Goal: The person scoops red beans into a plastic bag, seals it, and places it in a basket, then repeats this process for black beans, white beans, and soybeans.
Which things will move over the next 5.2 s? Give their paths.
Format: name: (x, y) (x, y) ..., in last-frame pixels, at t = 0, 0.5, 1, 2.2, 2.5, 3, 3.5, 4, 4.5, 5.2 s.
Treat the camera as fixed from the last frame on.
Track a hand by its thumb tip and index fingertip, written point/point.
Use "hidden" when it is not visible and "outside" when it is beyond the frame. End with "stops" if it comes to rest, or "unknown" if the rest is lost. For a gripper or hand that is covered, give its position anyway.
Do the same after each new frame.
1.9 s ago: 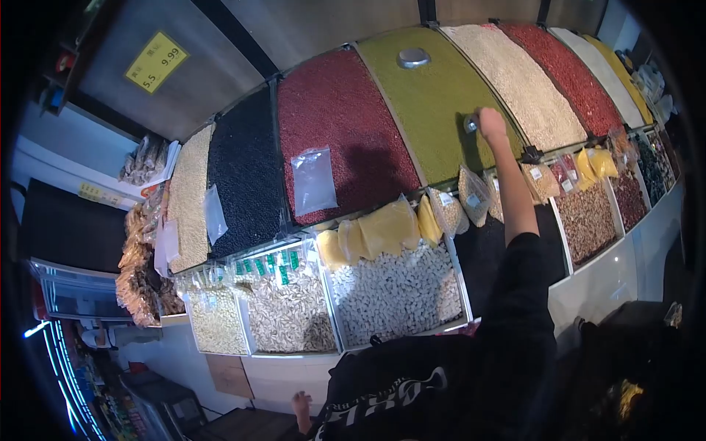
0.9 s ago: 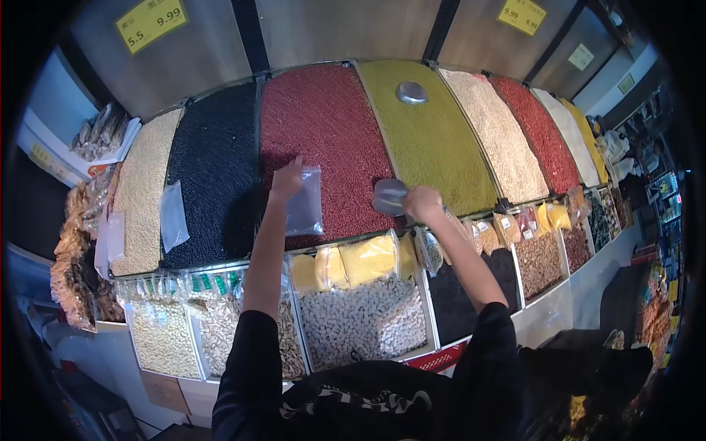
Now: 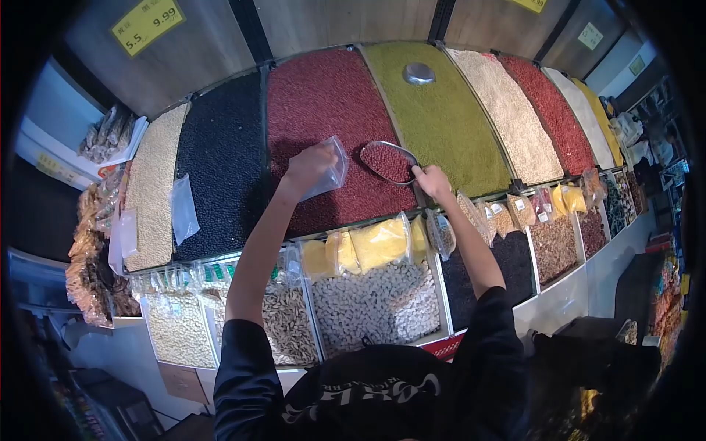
metal scoop: (389, 162) (367, 148) (367, 176) (366, 172) (369, 177) (374, 185) stops
clear plastic zip bag: (325, 169) (341, 171) (323, 171) (312, 178) (329, 235) (370, 323) (356, 334) (368, 336) (369, 336) (361, 336)
left hand: (327, 161)/(328, 159) (339, 159)/(340, 158) (306, 160)/(310, 160) (295, 164)/(297, 161) (320, 226)/(319, 223) (338, 328)/(336, 323) (329, 335)/(331, 328) (370, 342)/(369, 339) (366, 340)/(365, 337) (357, 340)/(355, 337)
right hand: (413, 168)/(419, 185) (375, 142)/(387, 141) (371, 175)/(382, 179) (382, 170)/(380, 168) (346, 225)/(334, 202) (398, 327)/(401, 321) (384, 339)/(381, 334) (378, 339)/(380, 331) (377, 339)/(378, 332) (368, 339)/(365, 330)

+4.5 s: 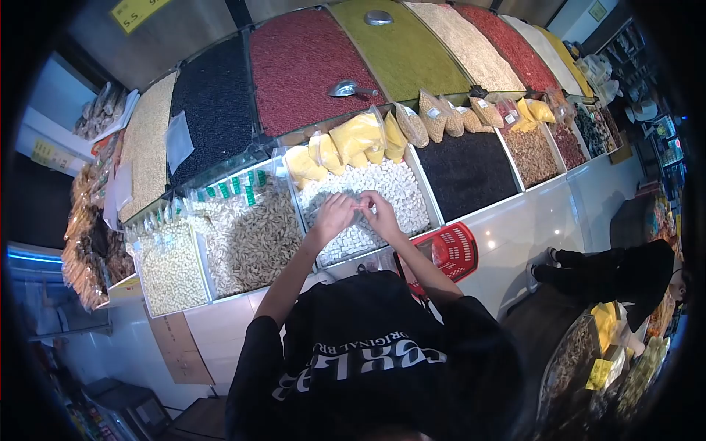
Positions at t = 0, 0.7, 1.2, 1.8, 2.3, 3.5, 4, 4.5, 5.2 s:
clear plastic zip bag: (356, 213) (348, 211) (341, 213) (333, 209) (335, 212) (331, 171) (340, 170) (374, 216) (435, 270)
left hand: (352, 209)/(351, 206) (343, 210)/(341, 206) (335, 212)/(332, 207) (322, 205)/(320, 203) (332, 211)/(331, 206) (325, 195)/(323, 176) (323, 207)/(312, 181) (338, 240)/(338, 213) (328, 306)/(325, 298)
right hand: (363, 208)/(363, 196) (354, 206)/(349, 193) (346, 207)/(342, 196) (341, 207)/(336, 194) (339, 208)/(337, 197) (333, 193)/(332, 177) (313, 219)/(335, 178) (359, 223)/(359, 210) (455, 277)/(455, 276)

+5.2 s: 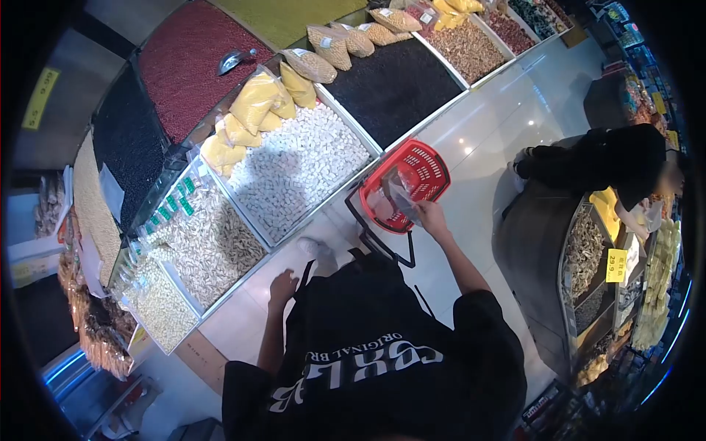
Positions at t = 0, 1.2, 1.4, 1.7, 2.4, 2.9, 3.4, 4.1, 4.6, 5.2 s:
metal scoop: (232, 61) (232, 61) (232, 61) (232, 61) (232, 61) (214, 68) (123, 94) (143, 178) (140, 172) (137, 150)
clear plastic zip bag: (402, 200) (302, 262) stops
clear plastic zip bag: (111, 194) (111, 194) (111, 194) (111, 194) (111, 194) (111, 194) (111, 194) (111, 194) (113, 191) (94, 179)
red shopping basket: (405, 185) (378, 208) (365, 223) (319, 270) (301, 262) stops
left hand: (298, 279)/(292, 272) (317, 357)/(316, 357) (302, 365)/(302, 365) (269, 366)/(273, 366) (208, 341)/(210, 340) (188, 336)/(191, 336) (204, 341)/(208, 342) (163, 320)/(167, 322) (94, 194)/(89, 186) (80, 179)/(81, 178)
right hand: (414, 205)/(414, 204) (343, 252)/(352, 253) (332, 262)/(339, 265) (284, 311)/(296, 312) (247, 72)/(254, 56) (211, 71)/(216, 66) (126, 116)/(132, 105) (136, 187)/(153, 184) (131, 176)/(142, 177) (136, 167)/(147, 159)

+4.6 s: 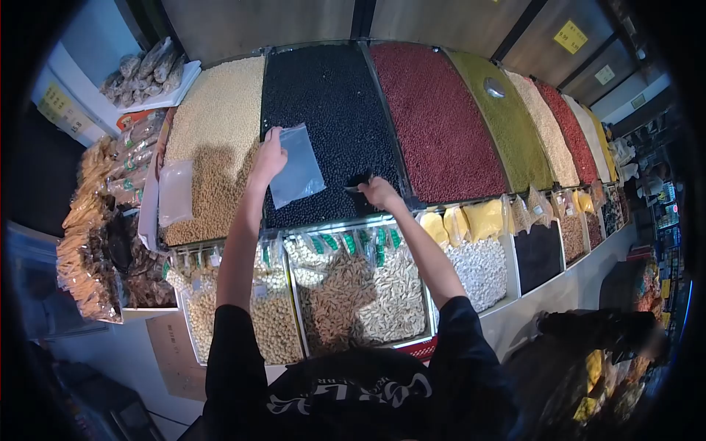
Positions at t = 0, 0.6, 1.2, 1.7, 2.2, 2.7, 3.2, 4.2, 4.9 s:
metal scoop: (357, 185) (376, 164) (372, 136) (384, 124) (361, 154) (364, 133) (372, 148) (366, 170) (366, 170)
clear plastic zip bag: (295, 165) (310, 140) (320, 155) (324, 148) (317, 147) (314, 152) (315, 153) (348, 310) (345, 313)
left hand: (281, 149)/(279, 132) (316, 125)/(317, 126) (329, 142)/(331, 142) (322, 139)/(326, 137) (306, 137)/(313, 134) (311, 137)/(318, 135) (298, 135)/(303, 133) (330, 326)/(329, 321) (327, 336)/(334, 326)
right hand: (360, 185)/(371, 198) (387, 189)/(396, 190) (404, 154)/(413, 149) (417, 138)/(422, 120) (379, 171)/(385, 168) (400, 134)/(420, 136) (392, 146)/(394, 143) (385, 322)/(386, 320) (377, 329)/(376, 322)

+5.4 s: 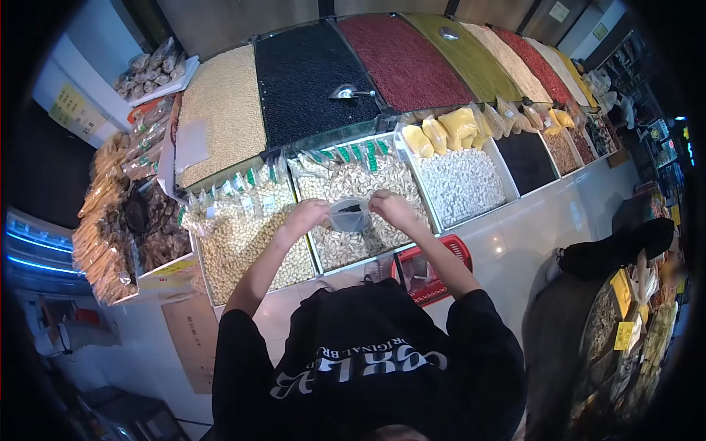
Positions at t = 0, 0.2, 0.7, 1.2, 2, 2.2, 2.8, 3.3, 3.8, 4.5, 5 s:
left hand: (326, 218)/(327, 215) (324, 216)/(324, 211) (338, 210)/(336, 204) (362, 212)/(359, 212) unknown
right hand: (374, 210)/(373, 207) (374, 211)/(374, 209) (365, 210)/(367, 202) (367, 211)/(371, 200) (359, 212)/(356, 198) (355, 213)/(352, 198) (348, 213)/(344, 199) (341, 212)/(340, 199) (337, 214)/(336, 202) (341, 212)/(343, 203) (346, 221)/(342, 193)

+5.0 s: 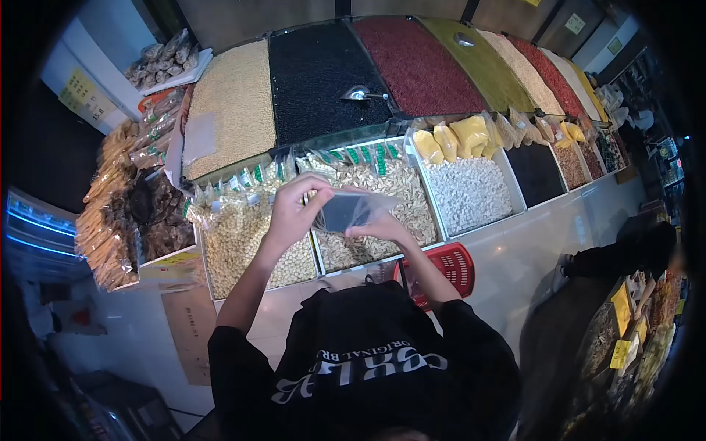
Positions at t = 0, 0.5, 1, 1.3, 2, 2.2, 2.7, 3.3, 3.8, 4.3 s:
clear plastic zip bag: (352, 211) (340, 202) (412, 239) (440, 281) (413, 279) stops
red shopping basket: (437, 275) (437, 275) (437, 275) (437, 275) (444, 275) (442, 275) (433, 278) (401, 293) (381, 299) (381, 299)
left hand: (332, 195)/(329, 193) (315, 226)/(318, 217) (367, 272)/(381, 256) (374, 301)/(383, 283) (325, 357)/(323, 356) (330, 361)/(327, 359) (309, 381)/(306, 380) (257, 384)/(259, 385) (252, 346)/(253, 347) (223, 331)/(225, 332)
right hand: (352, 225)/(349, 196) (325, 210)/(327, 210) (410, 246)/(398, 243) (451, 289)/(447, 288) (415, 295)/(410, 297) (400, 312)/(406, 302) (385, 299)/(388, 303) (343, 322)/(342, 338) (332, 276)/(336, 271) (379, 103)/(394, 91)

